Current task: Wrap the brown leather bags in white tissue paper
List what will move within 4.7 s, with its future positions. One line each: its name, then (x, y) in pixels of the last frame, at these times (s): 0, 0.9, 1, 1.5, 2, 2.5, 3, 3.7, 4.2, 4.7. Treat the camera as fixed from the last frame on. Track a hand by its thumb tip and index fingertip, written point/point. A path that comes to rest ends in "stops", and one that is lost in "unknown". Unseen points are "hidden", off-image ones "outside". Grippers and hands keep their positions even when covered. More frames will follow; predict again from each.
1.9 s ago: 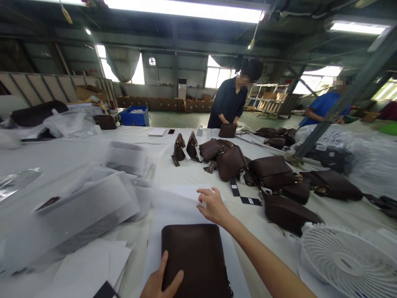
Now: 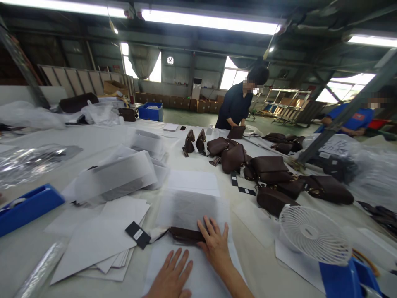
brown leather bag with tag: (192, 218) (194, 217) (194, 217) (194, 217) (194, 217) (194, 217) (194, 217) (194, 219) (197, 228) (194, 239)
white tissue paper sheet: (191, 212) (194, 209) (194, 211) (196, 215) (195, 220) (191, 222) (192, 220) (195, 212) (197, 220) (195, 231)
left hand: (183, 290)/(194, 261) (194, 242)/(194, 217) (192, 242)/(194, 218) (192, 241)/(194, 223) (189, 240)/(193, 223) (195, 241)/(195, 223) (191, 231)/(191, 227) (187, 206)/(184, 204) (185, 213)/(182, 212) (183, 224)/(181, 220)
right hand: (204, 239)/(197, 221) (206, 240)/(202, 221) (206, 240)/(203, 223) (213, 262)/(210, 240) outside/(199, 269) (221, 264)/(208, 258) (213, 216)/(209, 212) (212, 200)/(214, 204) (213, 209)/(215, 214) (206, 231)/(201, 220)

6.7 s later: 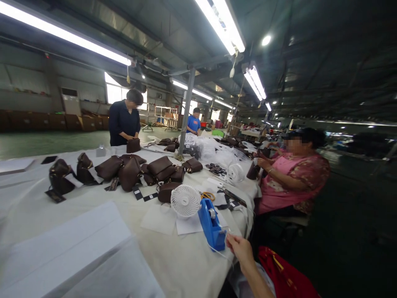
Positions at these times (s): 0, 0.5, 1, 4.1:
piece of clear tape: (226, 230) (225, 234) (196, 233) (96, 256)
right hand: (227, 231)/(226, 239) (228, 238)/(230, 236) (197, 239)/(197, 239) (175, 236)/(177, 235)

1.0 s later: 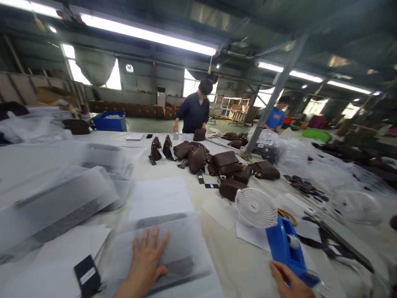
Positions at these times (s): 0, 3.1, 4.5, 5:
piece of clear tape: (270, 259) (175, 217) stops
piece of clear tape: hidden (239, 239) (156, 212) (148, 227)
left hand: (158, 264)/(169, 233) (167, 263)/(163, 227) (164, 263)/(163, 226) (164, 266)/(162, 226)
right hand: (272, 266)/(271, 266) (243, 244)/(243, 244) (156, 209)/(157, 212) (150, 225)/(153, 224)

